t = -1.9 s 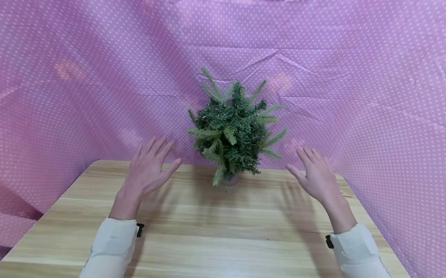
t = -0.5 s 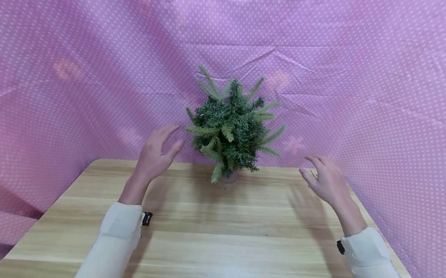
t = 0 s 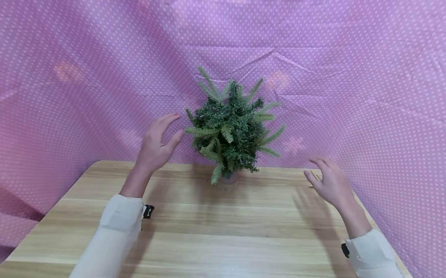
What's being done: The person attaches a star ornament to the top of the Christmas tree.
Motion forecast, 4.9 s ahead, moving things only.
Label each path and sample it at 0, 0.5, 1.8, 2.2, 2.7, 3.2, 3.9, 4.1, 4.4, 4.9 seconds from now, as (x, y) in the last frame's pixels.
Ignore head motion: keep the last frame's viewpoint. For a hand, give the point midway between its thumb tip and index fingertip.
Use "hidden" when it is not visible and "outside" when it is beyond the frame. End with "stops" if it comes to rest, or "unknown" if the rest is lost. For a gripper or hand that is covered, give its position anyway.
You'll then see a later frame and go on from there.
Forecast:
left hand: (179, 123) (186, 118) (197, 106) (203, 106) (209, 107) (214, 108) (220, 111) (221, 110) (222, 114) (222, 115)
right hand: (304, 166) (307, 168) (319, 170) (325, 171) (329, 177) (331, 182) (331, 186) (331, 187) (331, 188) (331, 191)

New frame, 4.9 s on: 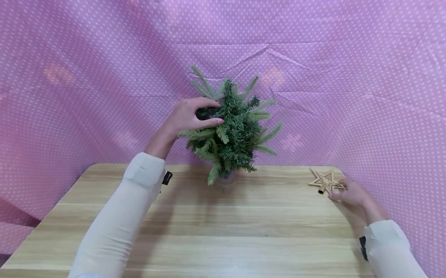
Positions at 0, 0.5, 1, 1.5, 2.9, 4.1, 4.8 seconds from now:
gold star tree topper: (325, 182) (326, 182) (327, 178) (323, 169) (314, 147) (307, 134) (303, 126)
right hand: (331, 188) (332, 188) (332, 184) (330, 175) (320, 156) (313, 145) (309, 137)

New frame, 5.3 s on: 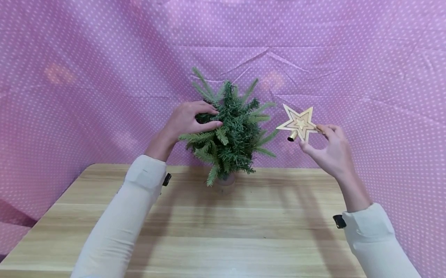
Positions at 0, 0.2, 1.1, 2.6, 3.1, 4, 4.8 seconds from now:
gold star tree topper: (299, 124) (297, 121) (291, 109) (283, 91) (278, 85) (269, 74) (256, 68)
right hand: (305, 135) (303, 133) (296, 123) (286, 106) (281, 100) (271, 89) (259, 82)

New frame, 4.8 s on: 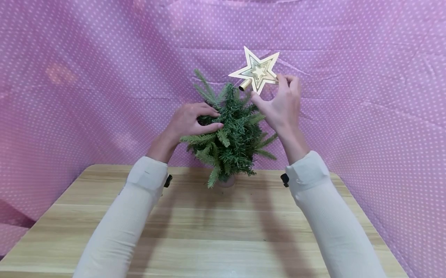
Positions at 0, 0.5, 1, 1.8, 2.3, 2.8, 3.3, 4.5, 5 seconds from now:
gold star tree topper: (258, 71) (251, 67) (247, 67) (249, 65) (247, 67) (244, 67) (241, 70) (238, 73) (237, 72)
right hand: (260, 84) (254, 81) (250, 80) (253, 80) (253, 81) (251, 80) (250, 82) (246, 85) (246, 84)

